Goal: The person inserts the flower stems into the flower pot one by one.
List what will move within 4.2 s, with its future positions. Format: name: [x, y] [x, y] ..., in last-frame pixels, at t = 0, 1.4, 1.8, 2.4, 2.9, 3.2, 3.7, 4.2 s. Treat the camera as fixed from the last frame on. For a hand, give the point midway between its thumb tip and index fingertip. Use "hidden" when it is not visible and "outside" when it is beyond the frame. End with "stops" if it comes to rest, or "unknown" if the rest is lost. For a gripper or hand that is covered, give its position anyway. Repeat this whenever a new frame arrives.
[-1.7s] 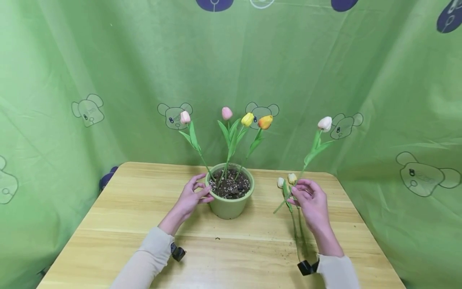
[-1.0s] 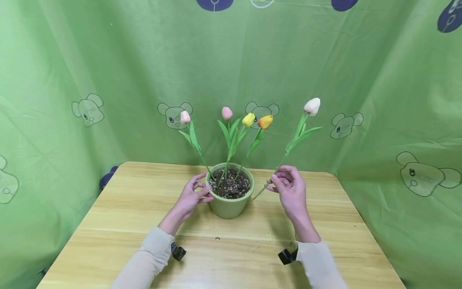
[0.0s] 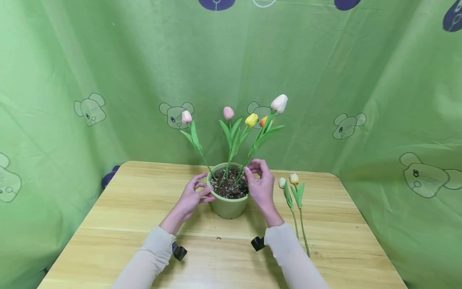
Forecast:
white tulip with pinkish tint: [258, 143] [238, 143] [234, 146] [234, 148] [234, 148] [233, 148] [233, 147] [239, 152]
right hand: [258, 166] [246, 167] [243, 170] stops

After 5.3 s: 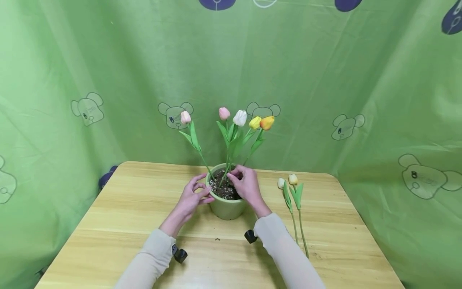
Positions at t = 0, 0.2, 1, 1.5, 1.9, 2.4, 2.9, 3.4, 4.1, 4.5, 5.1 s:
white tulip with pinkish tint: [232, 149] [231, 149] [234, 151] [235, 153] [233, 154] [225, 152] [223, 156] [229, 150] [214, 149] [222, 148] [248, 157]
right hand: [240, 175] [240, 176] [239, 173] [241, 173] [239, 174] [234, 176] [236, 176] [238, 171] [235, 172] [237, 170] [292, 190]

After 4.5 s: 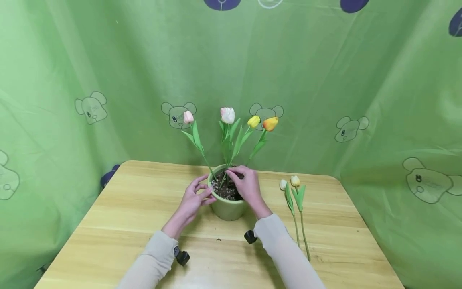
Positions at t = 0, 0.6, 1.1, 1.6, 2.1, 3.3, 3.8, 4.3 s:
white tulip with pinkish tint: [227, 148] [253, 157] stops
pale yellow tulip: [302, 214] [302, 214] [302, 214] [302, 214] [299, 215] [303, 213] [311, 198] [313, 180]
right hand: [239, 170] [294, 191] [325, 214] [313, 220] [310, 220] [314, 220] [318, 206] [315, 190]

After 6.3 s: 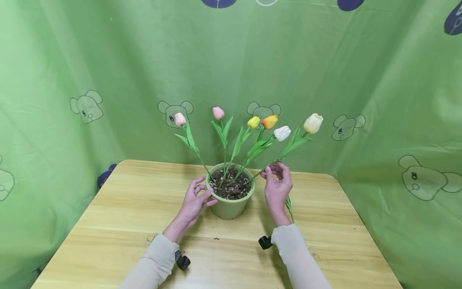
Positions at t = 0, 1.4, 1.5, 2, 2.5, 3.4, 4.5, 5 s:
pale yellow tulip: [283, 155] [273, 154] [272, 151] [270, 155] [268, 159] [260, 160] [257, 155] [267, 163]
right hand: [280, 165] [274, 165] [273, 165] [270, 167] [267, 171] [262, 174] [260, 173] [268, 177]

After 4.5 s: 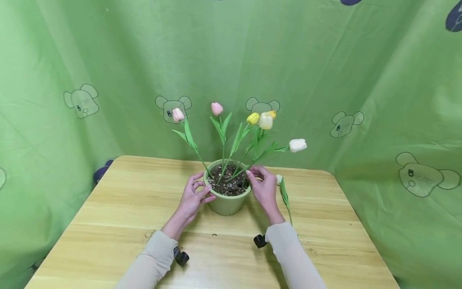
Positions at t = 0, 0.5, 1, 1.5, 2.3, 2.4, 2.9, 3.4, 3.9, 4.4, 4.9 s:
pale yellow tulip: [256, 153] [265, 160] [276, 161] stops
ivory white tulip: [289, 212] [289, 212] [289, 212] [289, 212] [289, 215] [289, 215] [289, 218] [294, 206] [300, 200] [313, 197] [313, 183]
right hand: [259, 170] [267, 174] [292, 185] [304, 202] [300, 212] [300, 212] [299, 215] [305, 204] [307, 201] [317, 197] [311, 184]

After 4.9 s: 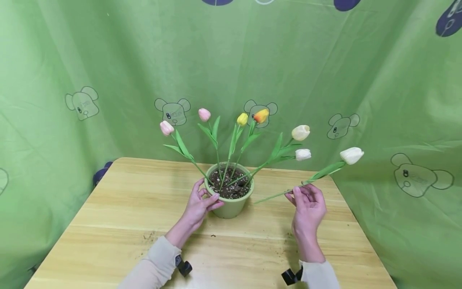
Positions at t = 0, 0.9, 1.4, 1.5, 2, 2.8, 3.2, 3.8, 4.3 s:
ivory white tulip: [308, 182] [284, 172] [277, 175] [276, 175] [275, 175] [260, 175] [253, 174] stops
right hand: [308, 185] [287, 174] [281, 177] [280, 176] [280, 176] [267, 177] [261, 178] [256, 178] [255, 179]

